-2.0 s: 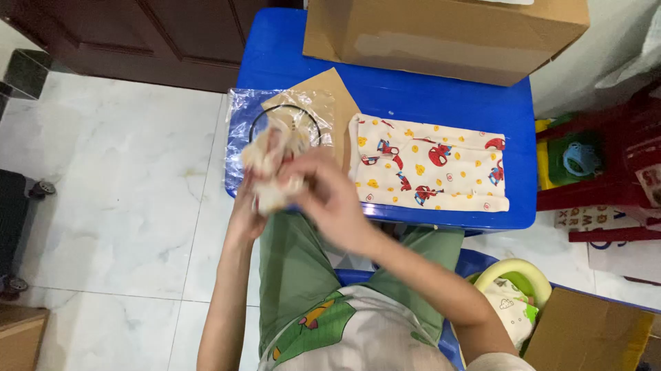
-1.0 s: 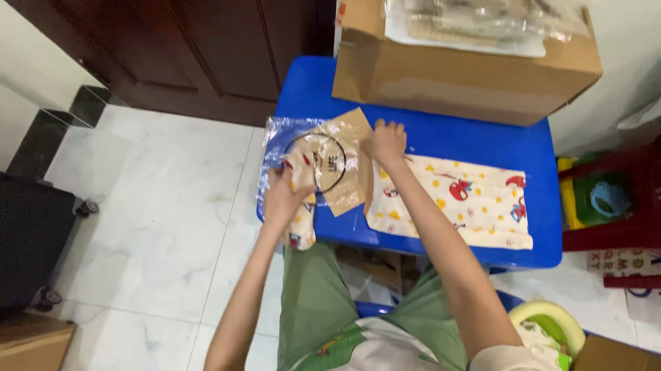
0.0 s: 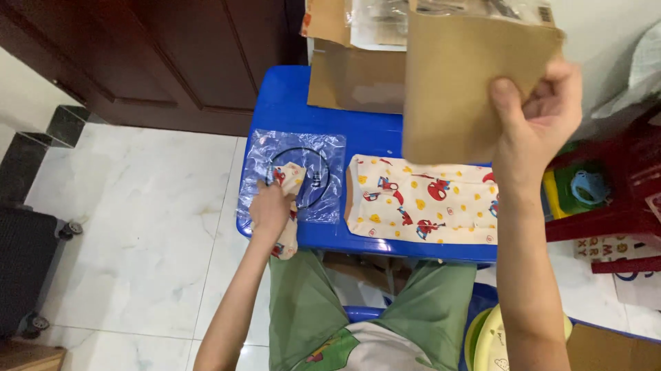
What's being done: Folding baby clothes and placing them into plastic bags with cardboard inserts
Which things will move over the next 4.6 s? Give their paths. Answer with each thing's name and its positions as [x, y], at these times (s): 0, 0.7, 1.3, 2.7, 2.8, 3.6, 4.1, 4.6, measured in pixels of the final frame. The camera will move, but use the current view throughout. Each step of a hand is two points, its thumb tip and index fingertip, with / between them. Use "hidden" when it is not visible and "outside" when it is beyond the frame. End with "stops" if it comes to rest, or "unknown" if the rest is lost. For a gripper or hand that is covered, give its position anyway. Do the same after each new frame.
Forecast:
small Spider-Man print baby shorts: [285, 204] [278, 147] [304, 217] [333, 243] [335, 253] [338, 252] [339, 255] [330, 256]
brown cardboard insert sheet: [470, 91] [627, 177] [480, 214] [450, 197] [417, 206] [406, 195] [408, 196] [409, 219]
clear plastic bag printed LIVE YOUR LIFE: [297, 176] [302, 149] [310, 144] stops
left hand: [293, 195]/[277, 192] [292, 135]/[304, 124] [317, 162]/[323, 162] [363, 214]/[359, 210] [365, 220]/[358, 227] [354, 210]/[347, 216] [356, 216]/[347, 219] [350, 218]/[347, 214]
right hand: [502, 80]/[535, 81] outside [441, 173]/[432, 165] [409, 149]/[404, 152] [386, 159]/[383, 161] [367, 170]/[372, 164] [358, 176]/[363, 153] [388, 162]/[380, 154]

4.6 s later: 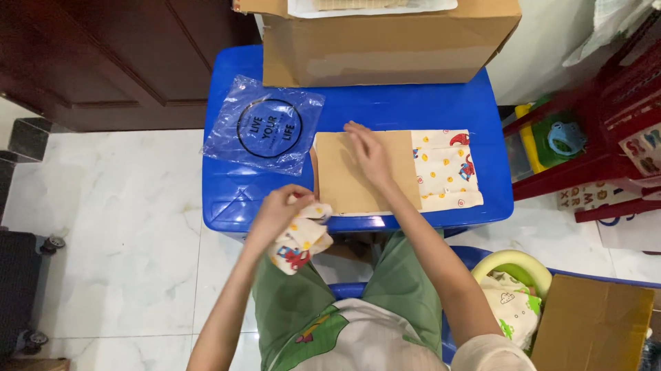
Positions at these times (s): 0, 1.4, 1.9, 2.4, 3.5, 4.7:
small Spider-Man print baby shorts: [299, 238] [332, 163] [365, 151] [415, 145] [378, 170] [360, 171]
left hand: [314, 198]/[312, 194] [281, 178]/[285, 160] [385, 145]/[372, 73] [426, 129]/[415, 67] [334, 166]/[324, 147] [340, 166]/[322, 144]
right hand: [351, 135]/[343, 128] [364, 127]/[361, 124] [378, 163]/[374, 147] [402, 165]/[409, 145] [407, 151]/[413, 148] [365, 160]/[378, 138]

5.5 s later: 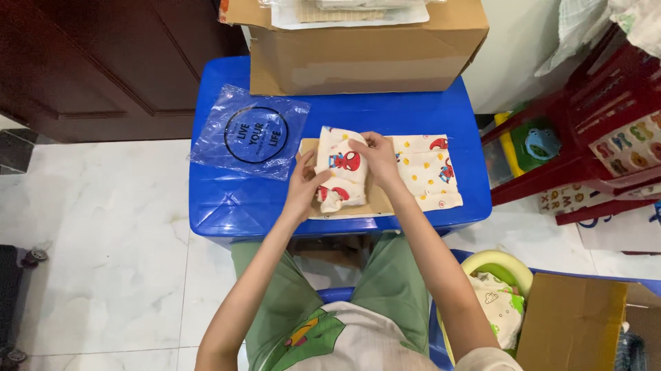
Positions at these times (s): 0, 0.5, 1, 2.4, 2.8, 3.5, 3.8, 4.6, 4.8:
Spider-Man print baby shirt: [419, 172] [419, 172] [419, 172] [419, 172] [419, 172] [419, 172] [424, 175] [377, 178] [372, 174]
left hand: [334, 173]/[315, 150] [332, 178]/[322, 151] [349, 209]/[351, 188] [347, 199]/[338, 176] [353, 187]/[345, 161] [360, 185]/[343, 158] [361, 185]/[346, 157] [355, 178]/[345, 156] [357, 192]/[344, 166]
right hand: [344, 143]/[351, 140] [356, 146]/[366, 132] [354, 205]/[358, 188] [338, 172]/[343, 153] [350, 163]/[352, 147] [446, 165]/[454, 158] [430, 175]/[445, 178] [396, 170]/[399, 162] [373, 183]/[378, 168]

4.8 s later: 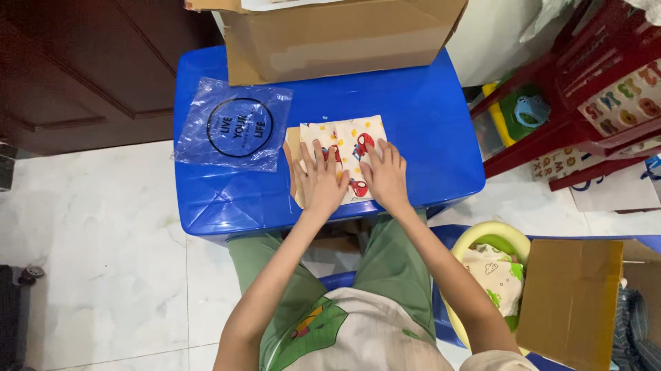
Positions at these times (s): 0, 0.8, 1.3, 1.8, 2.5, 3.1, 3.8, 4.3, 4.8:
small Spider-Man print baby shorts: [320, 157] [320, 157] [320, 157] [324, 166] [364, 172] [358, 165] [373, 150] stops
Spider-Man print baby shirt: [358, 155] [358, 155] [362, 157] [364, 152] [360, 139] [335, 149] [342, 144] stops
brown cardboard insert sheet: [293, 146] [293, 146] [293, 146] [299, 168] [370, 198] [383, 188] [397, 167] stops
clear plastic bag printed LIVE YOUR LIFE: [239, 127] [239, 127] [239, 127] [239, 127] [239, 127] [239, 127] [254, 173] [288, 169] [251, 158]
left hand: [347, 174]/[332, 149] [306, 178]/[286, 166] [308, 179]/[290, 166] [320, 185]/[296, 173] [336, 203]/[324, 173] [322, 175]/[316, 167] [195, 149]/[193, 126] [255, 182]/[251, 164] [222, 175]/[173, 160]
right hand: [362, 163]/[366, 147] [350, 171]/[342, 163] [384, 168]/[391, 156] [385, 162]/[387, 159] [387, 122]/[391, 121] [335, 116]/[334, 105] [276, 127]/[277, 121] [332, 139]/[333, 135] [299, 139]/[294, 128]

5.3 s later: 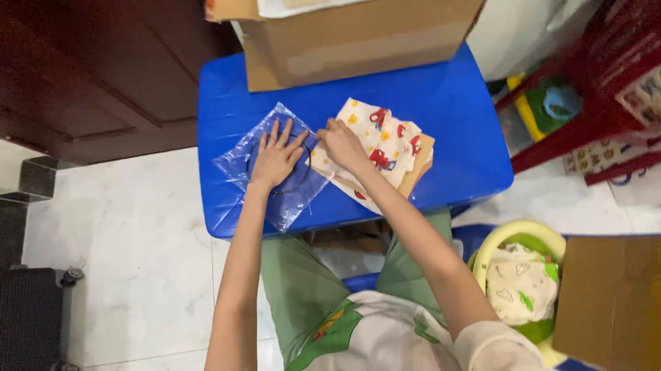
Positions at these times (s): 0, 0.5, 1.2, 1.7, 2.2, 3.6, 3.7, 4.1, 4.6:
left hand: [301, 149]/[308, 133] [303, 149]/[310, 132] [312, 154]/[311, 131] [315, 157]/[311, 130] [316, 157]/[311, 130] [315, 162]/[309, 131] [313, 161]/[309, 133] [307, 153]/[309, 132] [311, 148]/[310, 130]
right hand: [320, 144]/[318, 140] [321, 144]/[320, 137] [325, 143]/[321, 136] [320, 139]/[321, 133] [322, 143]/[325, 135] [313, 160]/[314, 159] stops

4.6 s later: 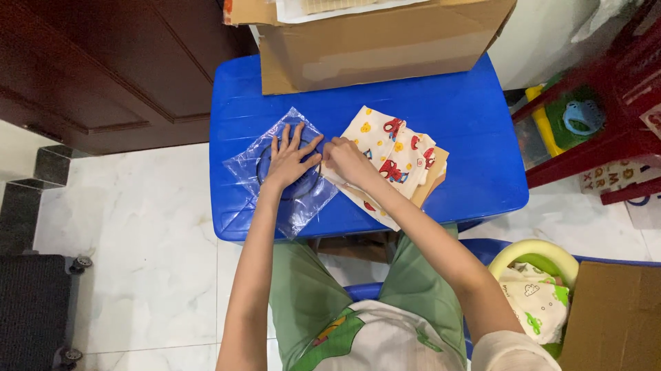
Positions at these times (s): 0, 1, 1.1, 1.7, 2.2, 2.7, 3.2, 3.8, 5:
clear plastic bag printed LIVE YOUR LIFE: [288, 170] [280, 168] [274, 167] [281, 173] [274, 170] [273, 166] [263, 163] [256, 167] [249, 137]
left hand: [323, 155]/[323, 136] [291, 137]/[293, 118] [291, 150]/[300, 135] [292, 197]/[299, 178] [290, 189]/[296, 170] [291, 190]/[299, 179] [277, 200]/[276, 198] [274, 220]/[280, 213] [284, 186]/[267, 167]
right hand: [325, 164]/[328, 160] [341, 214]/[338, 185] [330, 223]/[330, 187] [305, 208]/[303, 200] [305, 225]/[307, 221] [337, 226]/[321, 217] [315, 216]/[308, 203] [269, 198]/[265, 158] [369, 138]/[391, 111]

